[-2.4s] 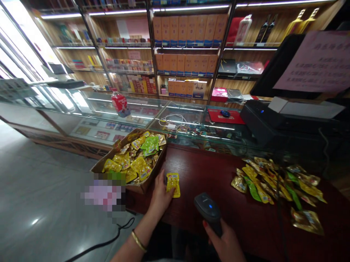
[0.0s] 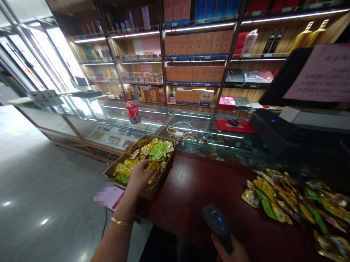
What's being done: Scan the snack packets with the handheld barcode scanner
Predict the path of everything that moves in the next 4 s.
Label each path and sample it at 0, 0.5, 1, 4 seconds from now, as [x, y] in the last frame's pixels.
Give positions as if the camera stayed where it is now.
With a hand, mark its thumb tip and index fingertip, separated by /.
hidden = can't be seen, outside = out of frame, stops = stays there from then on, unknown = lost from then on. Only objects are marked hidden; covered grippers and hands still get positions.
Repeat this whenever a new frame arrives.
yellow snack packet: [151, 167] [183, 185] [181, 186] [267, 186]
green snack packet: [159, 150] [159, 150] [159, 150] [187, 179]
left hand: [155, 168]/[153, 162] [184, 179]/[183, 178] [183, 180]/[180, 179] [191, 181]/[188, 180]

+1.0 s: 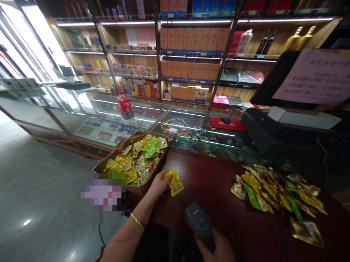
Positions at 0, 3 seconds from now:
black handheld barcode scanner: [199, 221] [205, 217]
yellow snack packet: [174, 182] [254, 181]
green snack packet: [152, 146] [180, 175]
left hand: [176, 176]/[173, 175] [184, 177]/[181, 176]

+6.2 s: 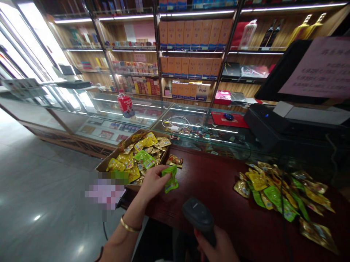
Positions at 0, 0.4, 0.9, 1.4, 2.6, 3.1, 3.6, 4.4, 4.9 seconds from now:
black handheld barcode scanner: [198, 215] [225, 212] [236, 218] [223, 212] [232, 214] hidden hidden [210, 213] [204, 218]
green snack packet: [170, 178] [211, 172] [270, 181] [270, 181] [270, 181] hidden hidden hidden hidden
gold and brown snack packet: [175, 161] [175, 161] [175, 161] [184, 167] [219, 172] hidden hidden hidden hidden
green snack packet: [144, 158] [144, 158] [144, 158] [144, 158] [144, 158] [144, 158] [147, 161] [181, 184] [182, 182]
left hand: [170, 174]/[173, 173] [210, 169]/[208, 169] [233, 167]/[236, 163] [184, 170]/[185, 167] [219, 172]/[212, 170] [244, 173]/[244, 168] [146, 157]/[141, 152] [180, 181]/[176, 175] [182, 179]/[182, 173]
right hand: [195, 230]/[197, 239] [223, 224]/[218, 225] [233, 228]/[224, 226] [222, 224]/[216, 224] [228, 225]/[219, 222] unknown

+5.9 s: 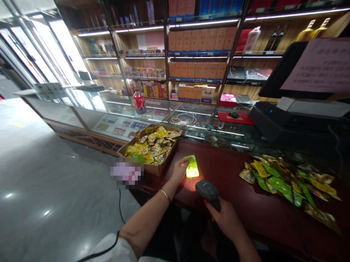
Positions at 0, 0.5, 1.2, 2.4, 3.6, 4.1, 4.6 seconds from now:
black handheld barcode scanner: [208, 191] [209, 192] [214, 191] [214, 192] [229, 199] [217, 187] [215, 187]
green snack packet: [191, 167] [193, 167] [193, 167] [194, 162] [259, 176] [260, 189] [260, 189]
left hand: [192, 162]/[192, 158] [192, 163]/[192, 158] [192, 162]/[192, 158] [190, 160]/[190, 158] [257, 173]/[254, 169] [169, 146]/[170, 143] [161, 149]/[158, 146]
right hand: [207, 201]/[207, 205] [209, 204]/[210, 207] [212, 201]/[212, 206] [211, 201]/[210, 207] [228, 208]/[226, 209] [216, 196]/[215, 207] [214, 195]/[213, 207]

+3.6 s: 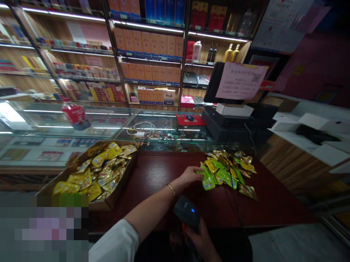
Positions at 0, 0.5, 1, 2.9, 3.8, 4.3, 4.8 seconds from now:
black handheld barcode scanner: [187, 212] [176, 203] [174, 204] [183, 207] [178, 206] [177, 209] [176, 211]
green snack packet: [208, 180] [210, 193] stops
gold foil snack packet: hidden hidden hidden hidden [142, 178] [142, 190] [145, 192]
left hand: [208, 176]/[206, 171] [120, 172]/[123, 167] [111, 177]/[107, 173] [162, 170]/[166, 165] [139, 171]/[142, 172] [145, 180]/[151, 175] [147, 182]/[155, 177]
right hand: [185, 224]/[186, 222] [174, 216]/[176, 225] [171, 216]/[174, 226] [180, 217]/[179, 222] [173, 219]/[176, 231] unknown

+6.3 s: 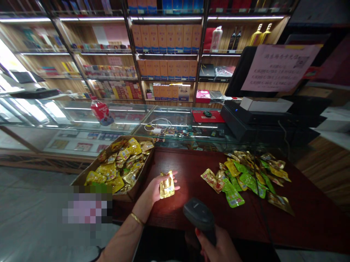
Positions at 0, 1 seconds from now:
black handheld barcode scanner: [199, 215] [198, 207]
gold foil snack packet: [167, 185] [174, 187]
left hand: [169, 177]/[175, 172] [177, 177]/[179, 172]
right hand: [196, 228]/[198, 240] [195, 218]/[198, 233]

